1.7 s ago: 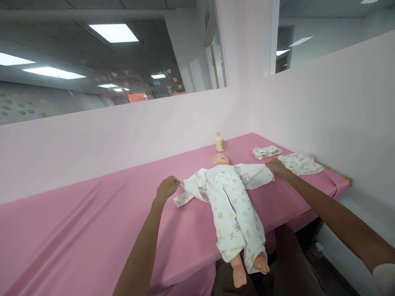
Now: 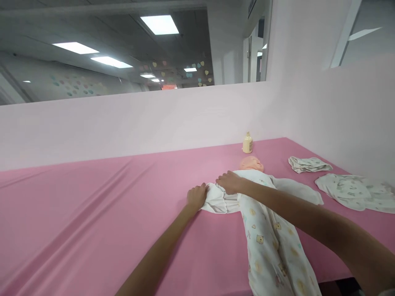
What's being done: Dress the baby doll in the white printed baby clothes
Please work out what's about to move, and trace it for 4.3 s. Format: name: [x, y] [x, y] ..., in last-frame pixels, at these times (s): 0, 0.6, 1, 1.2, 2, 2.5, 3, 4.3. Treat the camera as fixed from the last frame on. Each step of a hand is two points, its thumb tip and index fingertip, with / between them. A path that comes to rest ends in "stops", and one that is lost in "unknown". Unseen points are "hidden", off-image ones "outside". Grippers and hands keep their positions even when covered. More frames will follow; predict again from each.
baby doll with white cloth body: [259, 197] [264, 198] [267, 200] [267, 200] [257, 190] [255, 193] [252, 195] [251, 194]
white baby shirt with yellow print: [219, 200] [222, 202] [225, 201] [224, 201] [219, 203] [284, 190] [291, 191] [285, 194]
left hand: [207, 187]/[203, 191] [204, 189]/[203, 191] [203, 189]/[202, 191] [204, 188]/[202, 192] [198, 181]/[199, 181] [274, 180]/[273, 179] [269, 183]/[271, 177] [291, 194]/[287, 187]
right hand: [226, 188]/[220, 185] [221, 190]/[223, 180] [224, 188]/[228, 181] [222, 190]/[224, 184] [288, 170]/[284, 176] [312, 187]/[310, 193] [336, 176]/[330, 174] [302, 189]/[303, 192]

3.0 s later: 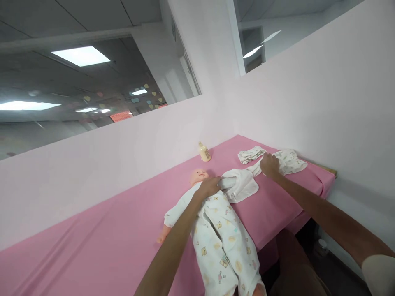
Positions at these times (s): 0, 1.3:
left hand: [219, 187]/[222, 180] [236, 189]/[235, 183]
right hand: [265, 159]/[263, 159] [246, 180]/[247, 182]

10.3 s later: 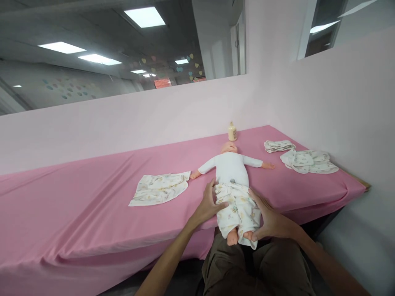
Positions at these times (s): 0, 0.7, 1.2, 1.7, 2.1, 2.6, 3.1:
white baby pants with yellow print: [237, 210] [239, 217] [242, 230] [249, 253] [235, 236] [227, 162] [230, 158]
left hand: [227, 199]/[218, 179] [235, 236]/[224, 203] [235, 239]/[226, 215] [231, 262]/[233, 234] [171, 252]/[200, 216] [196, 116]/[201, 123] [195, 90]/[190, 110]
right hand: [253, 237]/[250, 189] [250, 250]/[249, 195] [249, 239]/[249, 217] [263, 255]/[254, 240] [272, 221]/[253, 201] [250, 123]/[246, 121] [258, 105]/[274, 106]

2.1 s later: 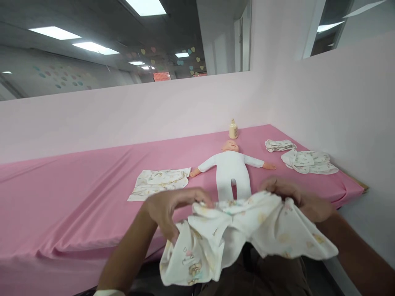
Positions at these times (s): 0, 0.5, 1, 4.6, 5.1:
white baby pants with yellow print: [241, 233] [221, 159] [229, 156] hidden [158, 156]
white baby shirt with green print: [309, 162] [309, 162] [309, 162] [305, 156] [276, 128]
left hand: [177, 247]/[204, 212] [203, 110]/[207, 117] [206, 82]/[198, 104] unknown
right hand: [277, 219]/[258, 199] [259, 120]/[254, 117] [267, 101]/[284, 103] [299, 165]/[295, 165] [278, 108]/[273, 111]

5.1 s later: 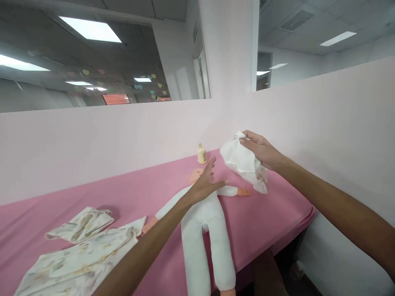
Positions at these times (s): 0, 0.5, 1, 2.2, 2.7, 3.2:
white baby shirt with green print: [243, 160] [238, 170] [232, 176] [184, 239] outside [152, 267]
left hand: [227, 181]/[219, 161] [216, 163]/[217, 156] [194, 156]/[190, 150] [132, 213]/[123, 227] unknown
right hand: [241, 139]/[237, 141] [273, 131]/[274, 136] [301, 126]/[311, 132] [238, 178]/[246, 189] [251, 255]/[269, 257] [189, 189]/[201, 197]

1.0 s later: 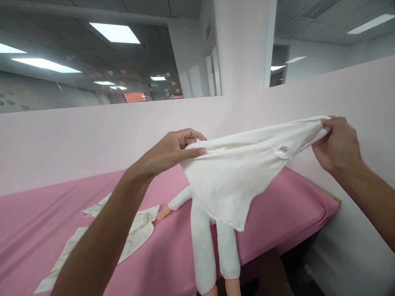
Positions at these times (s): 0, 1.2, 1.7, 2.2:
white baby shirt with green print: [241, 171] [195, 224] outside [166, 246]
left hand: [206, 150]/[202, 144] [152, 197]/[144, 208] unknown
right hand: [317, 124]/[329, 130] [246, 174]/[254, 185] [257, 245]/[274, 250] [199, 181]/[210, 190]

